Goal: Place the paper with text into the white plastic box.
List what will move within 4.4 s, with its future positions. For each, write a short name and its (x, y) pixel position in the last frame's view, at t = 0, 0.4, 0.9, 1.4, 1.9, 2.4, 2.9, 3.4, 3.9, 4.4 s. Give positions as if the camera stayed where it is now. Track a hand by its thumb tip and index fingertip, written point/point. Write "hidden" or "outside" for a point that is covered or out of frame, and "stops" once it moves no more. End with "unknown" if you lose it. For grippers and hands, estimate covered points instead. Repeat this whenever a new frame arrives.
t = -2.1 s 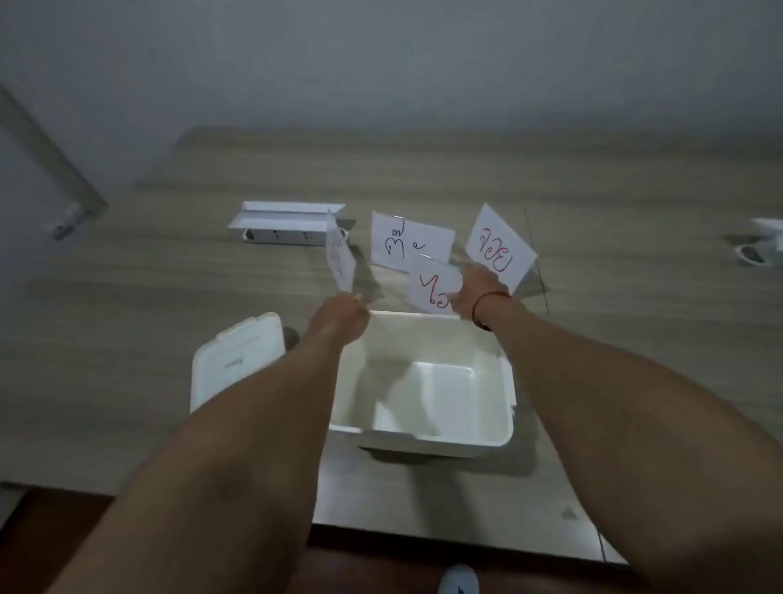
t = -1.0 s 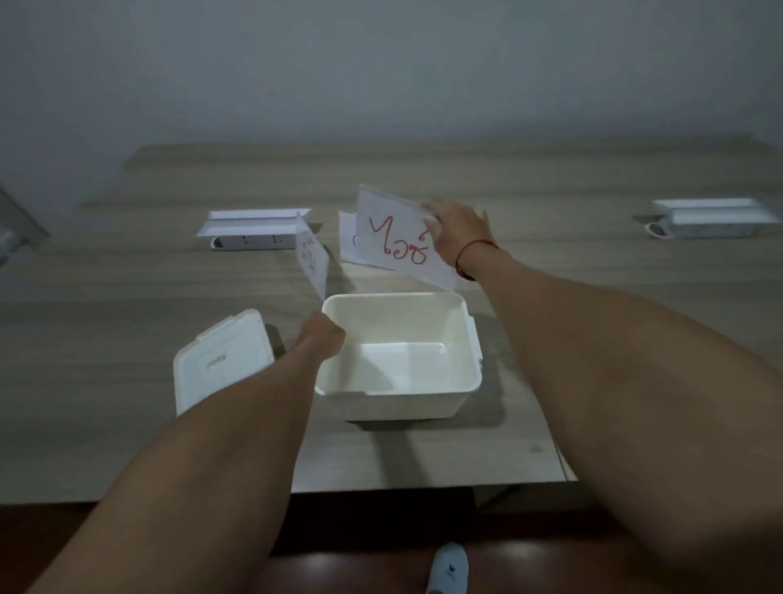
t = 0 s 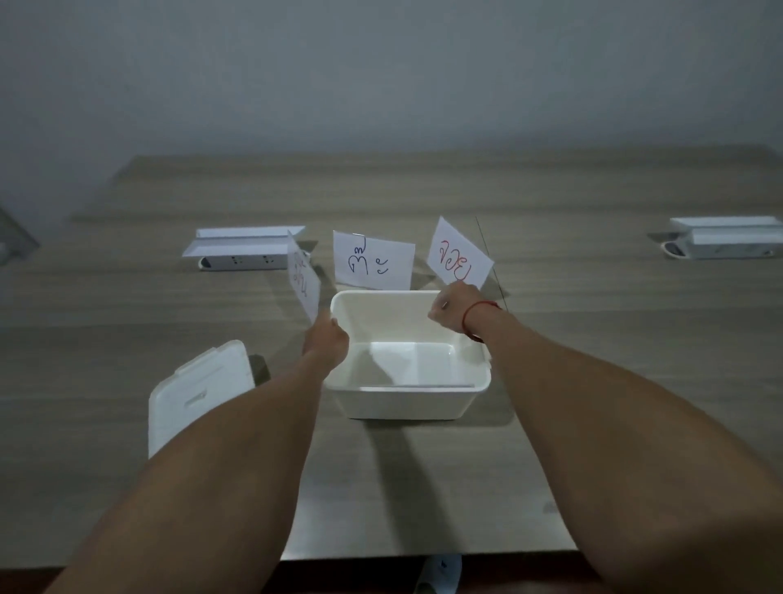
white paper card with red text: (459, 256) (454, 249) (438, 253) (448, 228) (412, 292) (413, 356) (413, 356) (413, 356) (413, 356) hidden
white paper card with dark blue text: (373, 262) (373, 262) (373, 262) (373, 262) (373, 262) (373, 262) (371, 256) (381, 241) (415, 264) (407, 346)
white plastic box: (407, 353) (416, 334) (414, 334) (415, 331) (413, 346) (414, 332) (406, 341) (411, 336) (415, 338) (409, 330)
left hand: (331, 323)/(331, 314) (345, 271)/(341, 287) (341, 271)/(341, 290) (341, 313)/(335, 311) (340, 311)/(337, 317) (341, 287)/(332, 295) (333, 276)/(333, 289) (344, 276)/(338, 292) (345, 319)/(338, 309) (331, 311)/(332, 313)
right hand: (433, 313)/(438, 315) (460, 250)/(472, 240) (460, 244)/(455, 239) (482, 208)/(476, 203) (438, 261)/(432, 267) (419, 291)/(424, 300) (399, 254)/(403, 245) (421, 228)/(415, 225) (465, 246)/(461, 250) (456, 328)/(428, 330)

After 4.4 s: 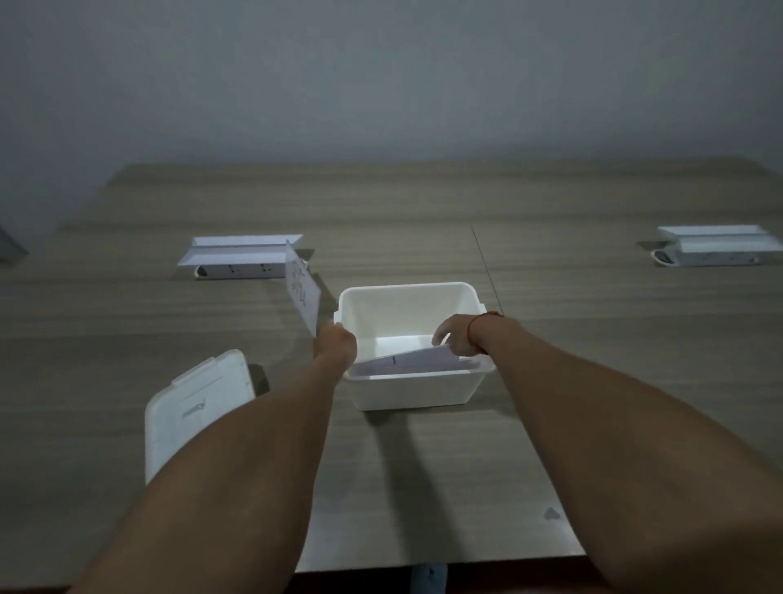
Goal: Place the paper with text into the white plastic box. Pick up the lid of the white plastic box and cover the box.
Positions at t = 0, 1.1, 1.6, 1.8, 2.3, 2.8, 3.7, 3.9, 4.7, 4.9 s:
white paper card with red text: (302, 288) (310, 272) (381, 222) (406, 262) (405, 333) (406, 348) hidden hidden hidden hidden
white plastic box: (411, 344) (402, 311) (407, 333) (407, 346) (407, 352) (403, 349) (286, 407) stops
white plastic lid with handle: (197, 408) (197, 408) (197, 408) (197, 408) (197, 408) (197, 408) (204, 444) (215, 446) (142, 250) (211, 267)
left hand: (333, 325)/(334, 327) (309, 290)/(296, 284) (354, 221)/(357, 234) (387, 257)/(388, 265) (380, 333)/(379, 336) (382, 339)/(373, 343) (158, 450)/(136, 468) (167, 458)/(164, 477) (91, 273)/(127, 247) (157, 299)/(194, 276)
right hand: (459, 344)/(431, 345) (398, 286)/(393, 281) (477, 333)/(484, 313) (483, 351)/(480, 338) (484, 349)/(487, 334) (474, 341)/(477, 332) (240, 413)/(252, 388) (258, 414)/(270, 397) (218, 176)/(207, 212) (271, 240)/(267, 235)

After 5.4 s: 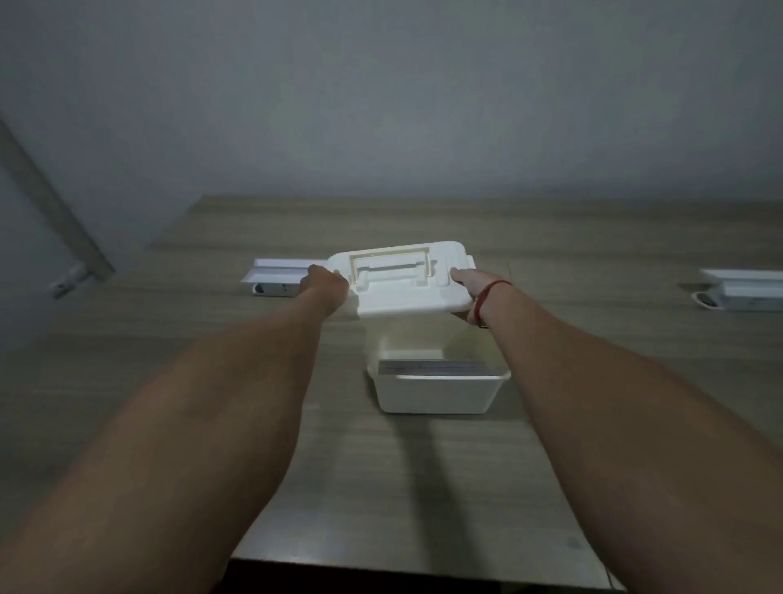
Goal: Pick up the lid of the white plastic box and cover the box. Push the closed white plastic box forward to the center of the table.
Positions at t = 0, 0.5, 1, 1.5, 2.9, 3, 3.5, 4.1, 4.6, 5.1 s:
white plastic box: (434, 361) (434, 361) (434, 361) (434, 361) (446, 374) (445, 373) (442, 357) (444, 358) (435, 368) (426, 308)
white plastic lid with handle: (399, 278) (441, 313) (438, 335) (438, 338) (438, 340) (438, 339) (438, 329) (438, 329) (436, 332) (425, 291)
left hand: (334, 274)/(317, 278) (376, 312)/(364, 318) (371, 327)/(362, 335) (374, 324)/(365, 337) (375, 325)/(373, 342) (375, 327)/(374, 342) (377, 314)/(377, 321) (400, 296)/(370, 319) (410, 329)/(366, 319) (401, 287)/(362, 283)
right hand: (445, 275)/(452, 280) (502, 305)/(513, 309) (494, 322)/(504, 327) (491, 329)/(505, 331) (493, 327)/(511, 342) (495, 327)/(514, 340) (495, 317)/(508, 327) (480, 295)/(500, 320) (475, 331)/(500, 334) (459, 288)/(484, 291)

